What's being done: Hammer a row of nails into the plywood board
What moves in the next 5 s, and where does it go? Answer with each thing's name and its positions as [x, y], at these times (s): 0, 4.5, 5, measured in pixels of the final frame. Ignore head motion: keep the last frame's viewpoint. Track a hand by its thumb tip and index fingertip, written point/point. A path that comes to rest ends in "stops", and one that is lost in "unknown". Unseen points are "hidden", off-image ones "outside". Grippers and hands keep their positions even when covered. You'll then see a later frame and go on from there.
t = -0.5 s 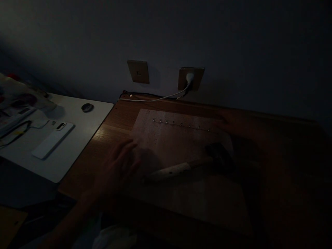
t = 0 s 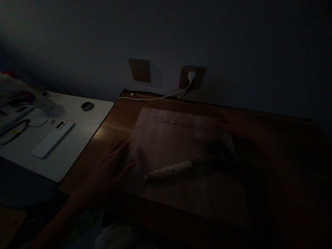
plywood board: [183, 161] [227, 179] [183, 165]
left hand: [134, 164]/[131, 143] [174, 195]/[179, 168] [132, 172]/[138, 155]
right hand: [214, 120]/[213, 115] [256, 129]/[257, 128] [210, 119]/[215, 120]

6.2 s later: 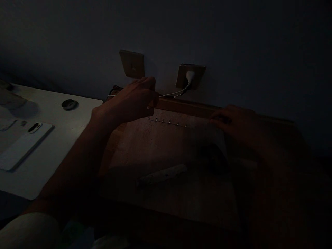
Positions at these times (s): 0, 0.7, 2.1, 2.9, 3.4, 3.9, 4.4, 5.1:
small metal nail: [207, 129] [205, 129] [206, 129] [178, 138] hidden hidden hidden hidden
left hand: [153, 107]/[153, 107] [147, 118]/[147, 116] [148, 117]/[150, 117] [166, 137]/[167, 138] [165, 136]/[166, 138] [157, 120]/[158, 119] [155, 118]/[157, 119] [155, 116]/[156, 118]
right hand: [211, 120]/[208, 121] [206, 129]/[203, 131] [208, 129]/[204, 132] [184, 141]/[180, 142] [186, 139]/[182, 142] [195, 128]/[190, 131] [195, 126]/[194, 129] [197, 127]/[196, 129]

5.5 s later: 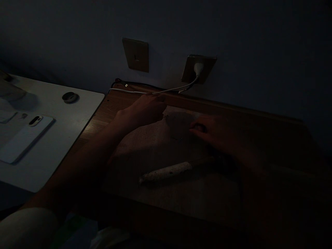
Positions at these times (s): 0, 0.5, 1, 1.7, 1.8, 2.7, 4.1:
small metal nail: [166, 116] [167, 117] [177, 127] hidden hidden hidden hidden
left hand: [159, 113]/[160, 114] [168, 120]/[169, 121] [171, 130]/[170, 134] [170, 126]/[173, 126] [170, 124]/[173, 123] [164, 114]/[167, 116] [173, 125]/[173, 125]
right hand: [192, 130]/[188, 131] [188, 132]/[187, 134] [193, 135]/[189, 137] [194, 131]/[189, 133] [195, 129]/[189, 131] [194, 122]/[189, 125] [190, 126]/[185, 127]

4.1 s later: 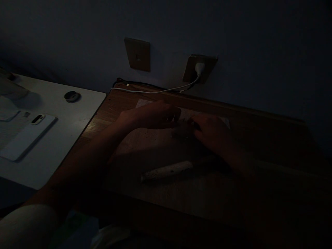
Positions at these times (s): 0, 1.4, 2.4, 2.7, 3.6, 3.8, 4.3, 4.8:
plywood board: [176, 156] [176, 156] [176, 156] [178, 158] [117, 149] [119, 149] [170, 167] [180, 173]
small metal nail: [191, 122] [183, 130] hidden hidden hidden hidden hidden hidden
left hand: [174, 125]/[174, 124] [174, 119]/[177, 122] [145, 125]/[147, 116] [121, 148]/[126, 142] [57, 131]/[55, 130] [61, 133]/[59, 131] [112, 159]/[113, 153] [124, 157]/[126, 150]
right hand: [191, 125]/[186, 127] [185, 134]/[181, 135] [245, 124]/[240, 120] [245, 172]/[247, 167] [168, 167]/[175, 157] [168, 167]/[175, 158] [238, 186]/[237, 181] [254, 196]/[249, 191]

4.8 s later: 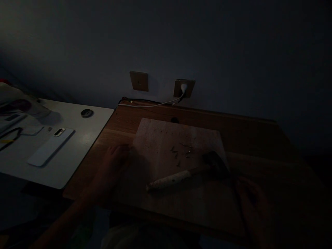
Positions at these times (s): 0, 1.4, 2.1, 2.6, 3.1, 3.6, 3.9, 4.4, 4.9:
black-headed mallet with wooden handle: [190, 173] [189, 166] [115, 141] [132, 146] [130, 145] [130, 138] [135, 140] [136, 141] [132, 139]
left hand: [131, 157]/[132, 152] [166, 175]/[169, 172] [114, 150]/[113, 155] [122, 156]/[122, 158] [121, 155]/[122, 157] [123, 148]/[125, 151] [125, 149]/[126, 151] [126, 151]/[128, 150] [125, 148]/[125, 148]
right hand: [237, 182]/[237, 181] [252, 173]/[255, 175] [181, 144]/[181, 145] [159, 131]/[157, 132] [156, 131]/[153, 134] [156, 132]/[150, 125] [161, 134]/[155, 116] [186, 138]/[181, 129] [181, 139]/[177, 138]

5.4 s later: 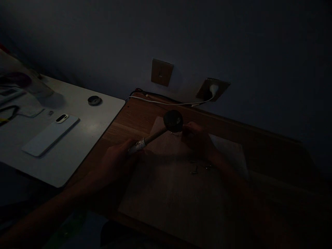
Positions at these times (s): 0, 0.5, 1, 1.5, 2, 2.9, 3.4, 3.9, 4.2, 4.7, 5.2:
black-headed mallet with wooden handle: [147, 140] [147, 139] [147, 139] [148, 140] [154, 143] [157, 140] [156, 141] [155, 141] [158, 142] [164, 141] [162, 142]
left hand: [138, 152]/[137, 150] [138, 151]/[137, 150] [139, 151]/[138, 150] [138, 151]/[138, 151] [142, 154]/[144, 151] [147, 152]/[148, 147] [146, 153]/[147, 150] [147, 151]/[147, 149] [147, 153]/[149, 148] [153, 154]/[155, 149] [151, 153]/[153, 148]
right hand: [185, 136]/[178, 134] [184, 135]/[178, 134] [182, 135]/[176, 134] [181, 136]/[177, 132] [181, 135]/[178, 128] [192, 159]/[185, 160] [190, 138]/[187, 136] [188, 139]/[183, 133] [186, 138]/[185, 127] [200, 151]/[198, 146] [193, 161]/[185, 158]

